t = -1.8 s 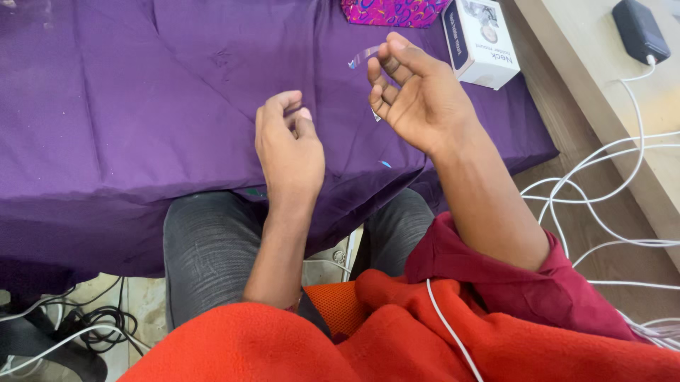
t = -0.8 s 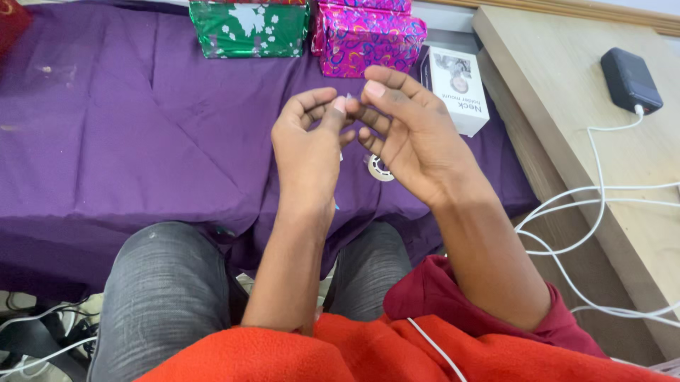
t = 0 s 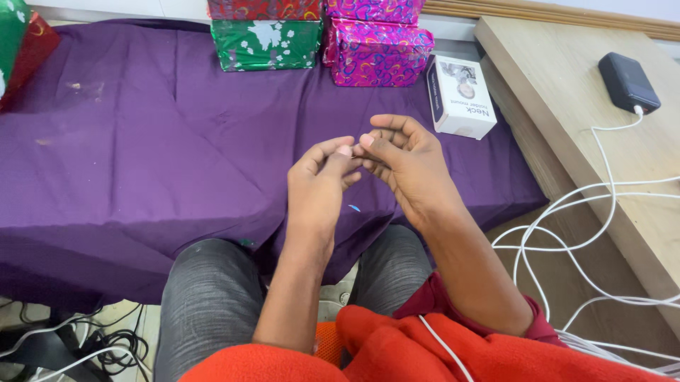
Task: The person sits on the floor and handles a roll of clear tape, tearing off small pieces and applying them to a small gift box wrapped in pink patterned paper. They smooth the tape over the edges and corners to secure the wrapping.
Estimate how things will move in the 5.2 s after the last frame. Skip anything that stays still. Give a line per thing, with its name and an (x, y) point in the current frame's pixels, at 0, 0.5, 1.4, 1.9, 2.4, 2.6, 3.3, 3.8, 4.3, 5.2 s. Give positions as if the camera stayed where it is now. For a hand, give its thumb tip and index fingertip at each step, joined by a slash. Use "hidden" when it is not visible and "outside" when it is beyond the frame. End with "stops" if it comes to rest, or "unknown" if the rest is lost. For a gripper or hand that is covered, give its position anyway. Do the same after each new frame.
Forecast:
short clear tape strip: (354, 150) (297, 163) (348, 163) (343, 174) (346, 207) (352, 203) (350, 206) (374, 206) hidden hidden
left hand: (346, 147)/(353, 140) (292, 166)/(290, 163) (338, 161)/(345, 159) (336, 169)/(346, 181) (341, 198)/(348, 216) (348, 198)/(355, 216) (347, 201)/(362, 224) (330, 216)/(340, 214) (310, 197)/(323, 192) unknown
right hand: (370, 137)/(375, 121) (307, 159)/(314, 146) (352, 169)/(351, 160) (349, 186)/(345, 166) (351, 211)/(353, 207) (355, 204)/(353, 202) (358, 214)/(352, 201) (386, 206)/(382, 203) (394, 190)/(387, 186) (434, 153)/(438, 148)

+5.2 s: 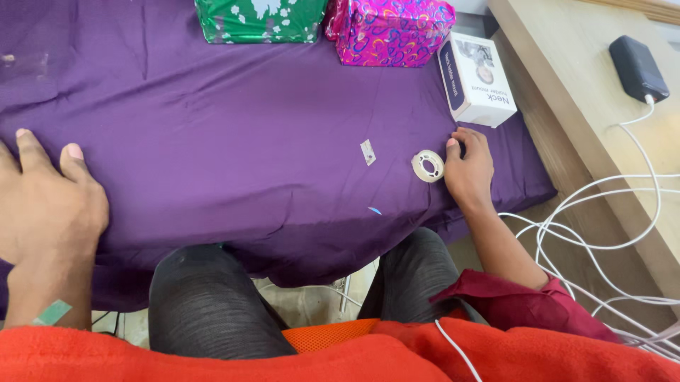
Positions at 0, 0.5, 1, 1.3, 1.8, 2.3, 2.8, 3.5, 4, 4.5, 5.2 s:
pink heart-patterned gift box: (391, 34) (391, 34) (391, 34) (391, 34) (391, 34) (391, 34) (391, 34) (391, 34) (399, 54) (391, 63) (359, 135)
small razor blade: (368, 152) (370, 159) (373, 165) (374, 169) hidden hidden hidden hidden hidden hidden hidden
right hand: (451, 143)/(454, 137) (361, 156)/(357, 134) (374, 170)/(363, 145) (379, 171)/(369, 140) (373, 173)/(359, 151) (431, 130)/(432, 117) (413, 134)/(416, 132) (452, 62)/(470, 42) (454, 40)/(439, 57) (459, 76)/(462, 54) (406, 148)/(381, 166)

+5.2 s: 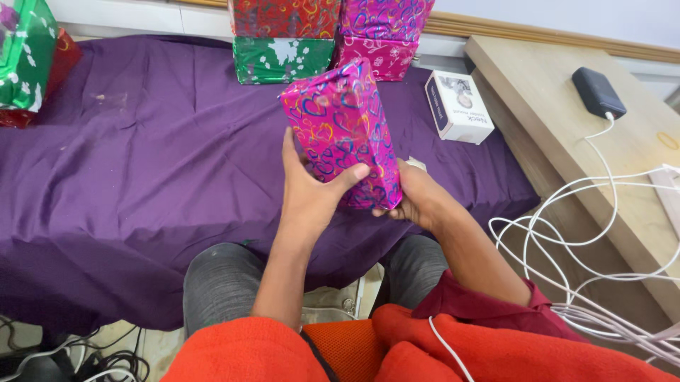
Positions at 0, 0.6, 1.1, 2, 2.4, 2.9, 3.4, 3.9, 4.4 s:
pink heart-patterned gift box: (342, 136) (357, 132) (378, 80) (382, 48) (310, 89) (271, 138) (279, 109) (330, 111) (327, 134)
left hand: (359, 167)/(297, 123) (358, 157)/(349, 152) (329, 115)/(321, 102) (326, 115)/(313, 102) (322, 113)/(299, 102) (280, 119)/(286, 124) (261, 104)/(289, 85) (319, 123)/(260, 92) (353, 141)/(324, 79)
right hand: (388, 157)/(370, 174) (369, 176)/(384, 143) (398, 123)/(401, 100) (445, 55)/(421, 41) (380, 127)/(374, 104) (330, 175)/(336, 123) (346, 122)/(375, 66) (359, 149)/(396, 71) (362, 160)/(362, 96)

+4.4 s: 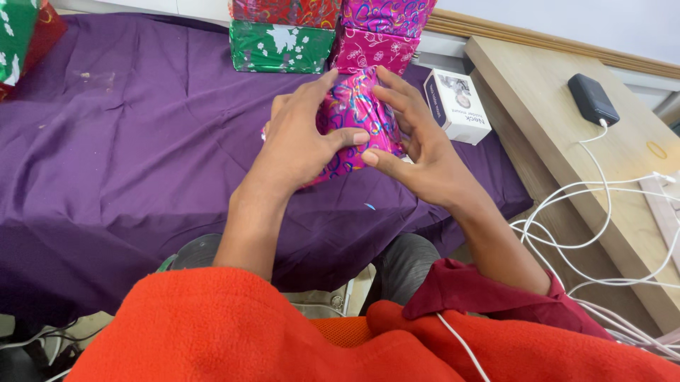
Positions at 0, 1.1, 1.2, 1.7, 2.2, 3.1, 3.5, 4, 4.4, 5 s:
pink heart-patterned gift box: (342, 127) (394, 229) (401, 232) (440, 204) (407, 204) (446, 210) (470, 212) (450, 208) (439, 206) (372, 210)
crossed tape strips with pink residue: hidden hidden hidden hidden hidden hidden hidden hidden (455, 210) (406, 212)
left hand: (361, 138)/(334, 73) (424, 209)/(344, 163) (436, 210)/(355, 163) (466, 188)/(372, 143) (419, 211)/(335, 160) (450, 240)/(401, 194) (470, 243)/(428, 191) (446, 241)/(408, 189) (429, 234)/(400, 179) (380, 234)/(335, 173)
right hand: (371, 157)/(375, 91) (430, 201)/(442, 156) (438, 208)/(452, 160) (470, 205)/(502, 148) (433, 186)/(464, 137) (464, 215)/(472, 200) (484, 221)/(491, 212) (472, 211)/(473, 209) (467, 216)/(464, 195) (421, 210)/(429, 188)

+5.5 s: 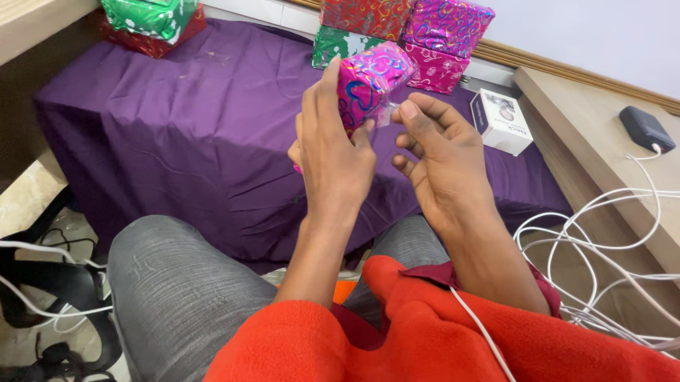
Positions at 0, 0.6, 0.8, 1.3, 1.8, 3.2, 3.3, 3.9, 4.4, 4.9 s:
pink heart-patterned gift box: (363, 93) (407, 76) (434, 86) (450, 92) (450, 101) (313, 72) (314, 72) (327, 79) (397, 99) (431, 101)
crossed tape strips with pink residue: (387, 111) (424, 97) (442, 112) (458, 115) (468, 123) (314, 114) (315, 118) (344, 131) (393, 136) (398, 158)
left hand: (369, 131)/(332, 61) (409, 110)/(372, 46) (428, 120)/(409, 59) (440, 128)/(431, 64) (445, 135)/(453, 68) (328, 76)/(307, 13) (326, 77)/(308, 15) (347, 84)/(352, 22) (409, 108)/(400, 43) (437, 115)/(422, 48)
right hand: (411, 112)/(413, 103) (429, 97)/(424, 107) (448, 108)/(446, 114) (484, 109)/(471, 114) (483, 118)/(479, 121) (341, 121)/(341, 129) (337, 127)/(333, 132) (349, 138)/(356, 153) (383, 149)/(410, 140) (419, 142)/(451, 131)

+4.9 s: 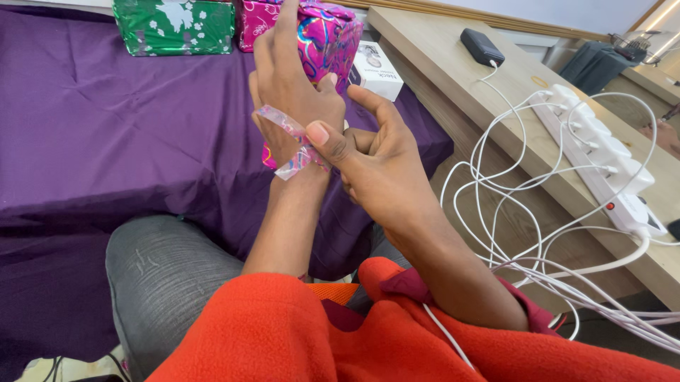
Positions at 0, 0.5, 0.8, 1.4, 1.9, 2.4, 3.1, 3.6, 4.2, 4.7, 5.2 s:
pink heart-patterned gift box: (317, 66) (328, 72) (315, 77) (252, 51) (259, 82) (287, 72) (307, 92) (292, 72) (253, 59) (255, 59) (291, 72)
crossed tape strips with pink residue: (302, 146) (230, 156) (192, 154) (206, 181) (218, 191) (236, 168) (240, 135) (250, 130) (226, 136) (244, 147) (262, 143)
long clear tape strip: hidden hidden hidden hidden (309, 44) (343, 41) (370, 34) (246, 63) (229, 99) (245, 113) (273, 112)
left hand: (328, 81)/outside (310, 66)/(238, 2) (295, 39)/outside (274, 91)/(240, 16) (286, 115)/(272, 50) (306, 76)/(251, 23) (294, 53)/(243, 30) (290, 41)/outside (263, 35)/outside (275, 41)/outside (302, 54)/(242, 13)
right hand: (322, 124)/(349, 97) (364, 47)/(380, 19) (351, 60)/(345, 34) (310, 22)/outside (313, 42)/(324, 42) (370, 43)/(369, 42) (462, 25)/(426, 24) (359, 71)/(312, 58) (313, 107)/(264, 88) (288, 105)/(280, 108) (314, 104)/(325, 132)

